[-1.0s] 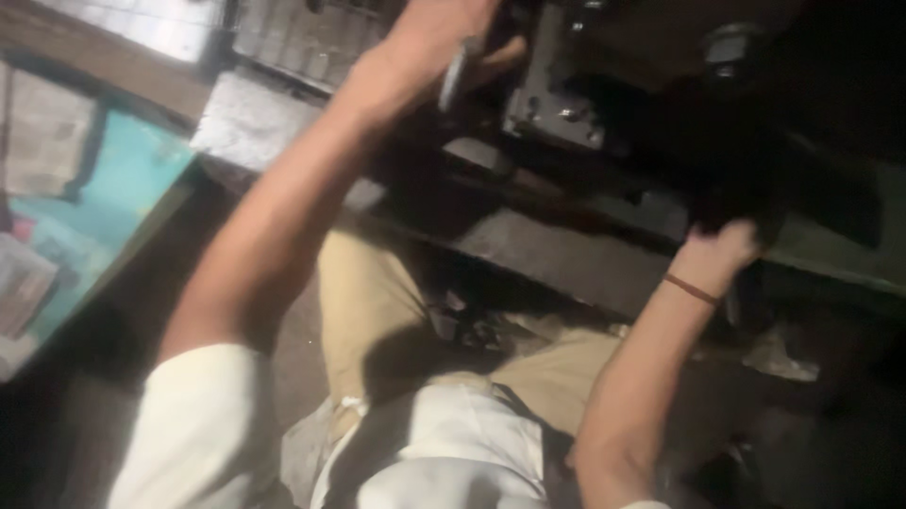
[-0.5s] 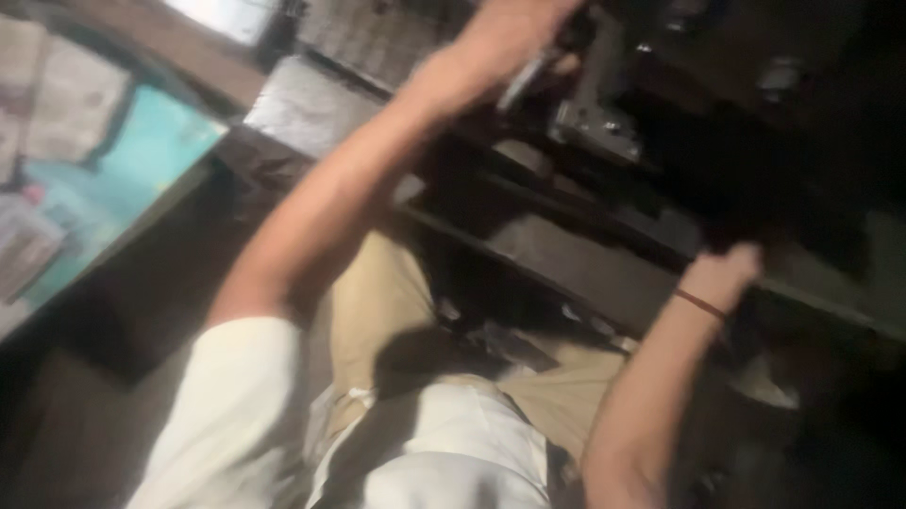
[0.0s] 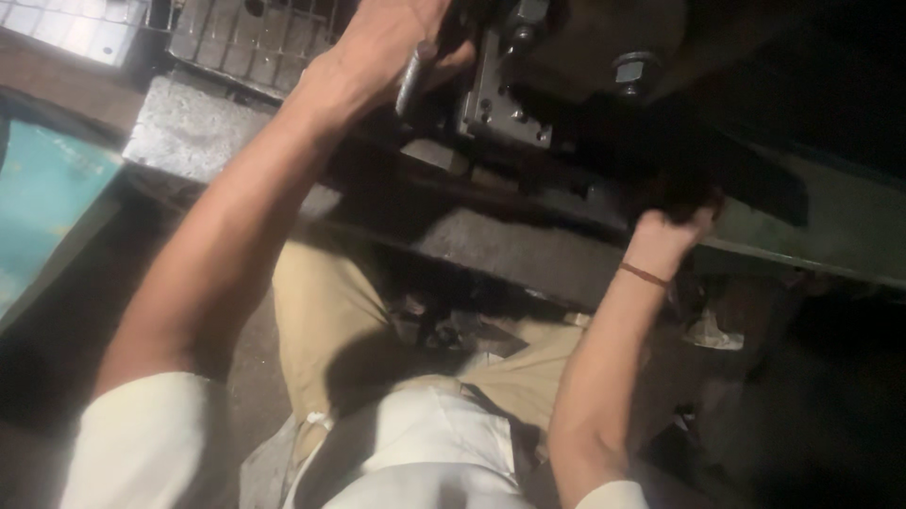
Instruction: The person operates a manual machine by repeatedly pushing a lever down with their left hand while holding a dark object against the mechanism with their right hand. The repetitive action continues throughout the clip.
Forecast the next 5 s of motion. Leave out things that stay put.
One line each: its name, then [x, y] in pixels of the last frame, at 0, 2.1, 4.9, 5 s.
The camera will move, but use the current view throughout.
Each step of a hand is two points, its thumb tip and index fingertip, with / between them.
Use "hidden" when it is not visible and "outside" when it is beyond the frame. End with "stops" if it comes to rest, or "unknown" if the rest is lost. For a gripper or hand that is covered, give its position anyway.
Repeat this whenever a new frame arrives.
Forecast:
long dark sheet metal strip: [757, 219] [740, 223] [713, 224] [713, 228]
left hand: [467, 47]/[460, 2] [457, 57]/outside [462, 56]/outside [463, 57]/outside
right hand: [709, 196]/[717, 167] [688, 188]/[690, 163] [677, 190]/[684, 150] [684, 176]/[687, 143]

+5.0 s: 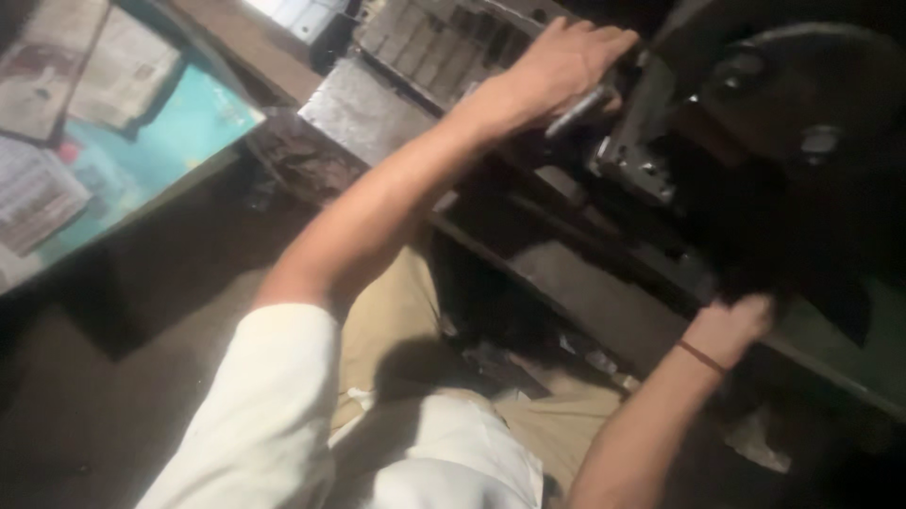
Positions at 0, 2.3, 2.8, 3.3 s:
long dark sheet metal strip: [807, 325] [826, 330] [824, 330] [839, 326]
right hand: [789, 265]/[798, 235] [791, 285]/[803, 258] [777, 269]/[788, 247] [787, 293]/[799, 264]

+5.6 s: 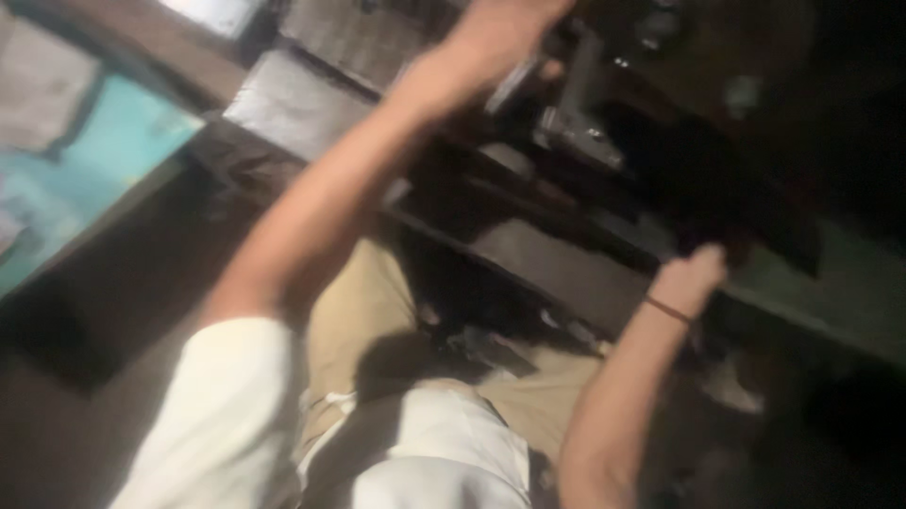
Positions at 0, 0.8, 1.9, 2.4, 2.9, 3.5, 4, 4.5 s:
long dark sheet metal strip: [772, 276] [821, 294] [789, 286] [791, 273] [790, 268] [829, 288] [831, 293] [786, 275]
left hand: [554, 68]/outside [562, 77]/[577, 16] [551, 70]/[549, 33] unknown
right hand: [742, 219]/[741, 187] [786, 240]/[795, 208] [754, 241]/[762, 209] [744, 224]/[754, 202] [740, 235]/[748, 210] [785, 237]/[781, 207] [790, 247]/[789, 216] [746, 233]/[751, 209]

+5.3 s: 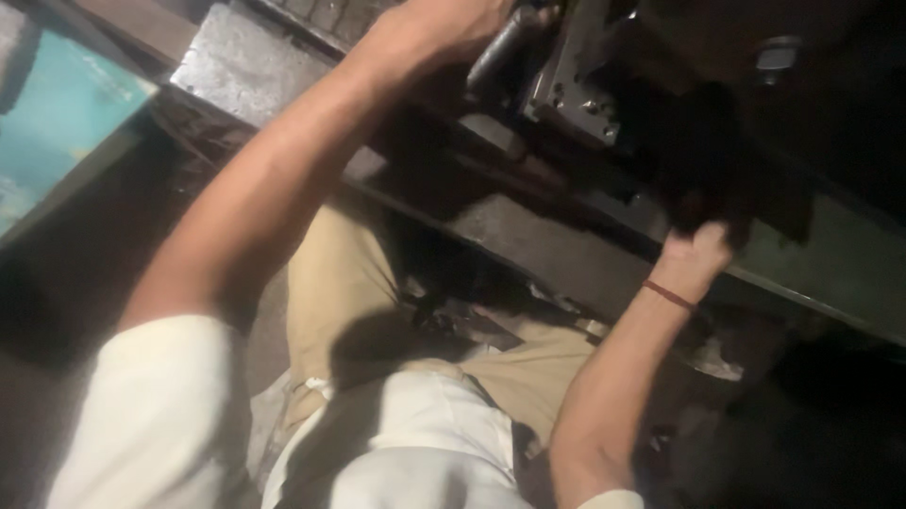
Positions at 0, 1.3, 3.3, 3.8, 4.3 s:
long dark sheet metal strip: [776, 247] [742, 241] [792, 255] [763, 250] [741, 246]
left hand: [515, 17]/[511, 10] [533, 23]/outside [522, 30]/outside [534, 34]/outside [540, 27]/outside
right hand: [743, 196]/[746, 165] [695, 204]/[716, 181] [748, 199]/[749, 172] [711, 206]/[723, 180] [714, 196]/[718, 169]

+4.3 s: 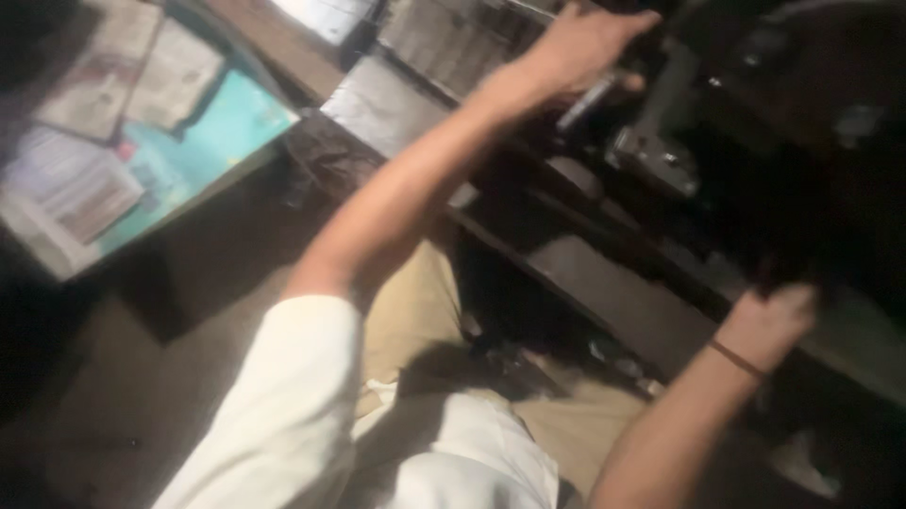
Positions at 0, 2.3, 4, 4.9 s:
long dark sheet metal strip: [842, 325] [882, 327] [890, 337] [890, 328]
left hand: [640, 83]/[662, 9] [644, 82]/[662, 28] [639, 94]/[644, 34] [638, 92]/[615, 70]
right hand: [812, 267]/[820, 240] [837, 270]/[836, 248] [839, 278]/[842, 256] [827, 269]/[822, 254]

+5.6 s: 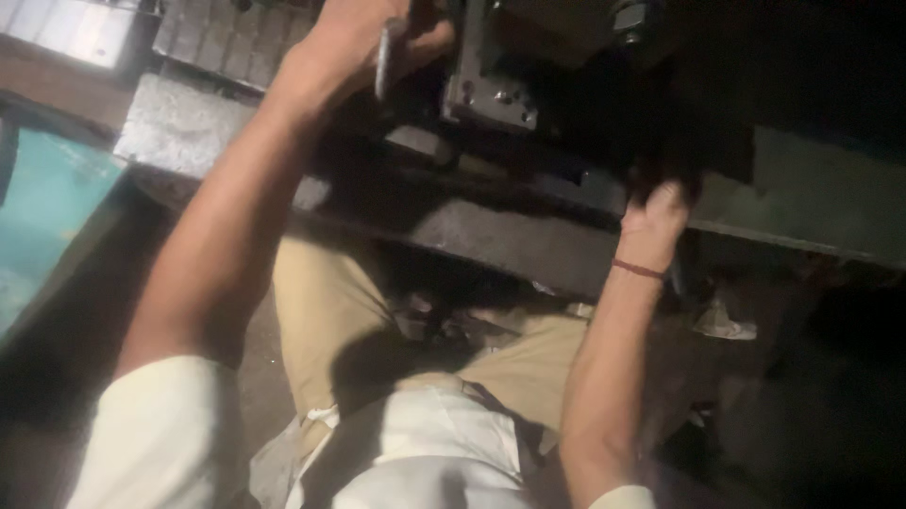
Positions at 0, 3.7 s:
long dark sheet metal strip: [736, 191] [705, 193]

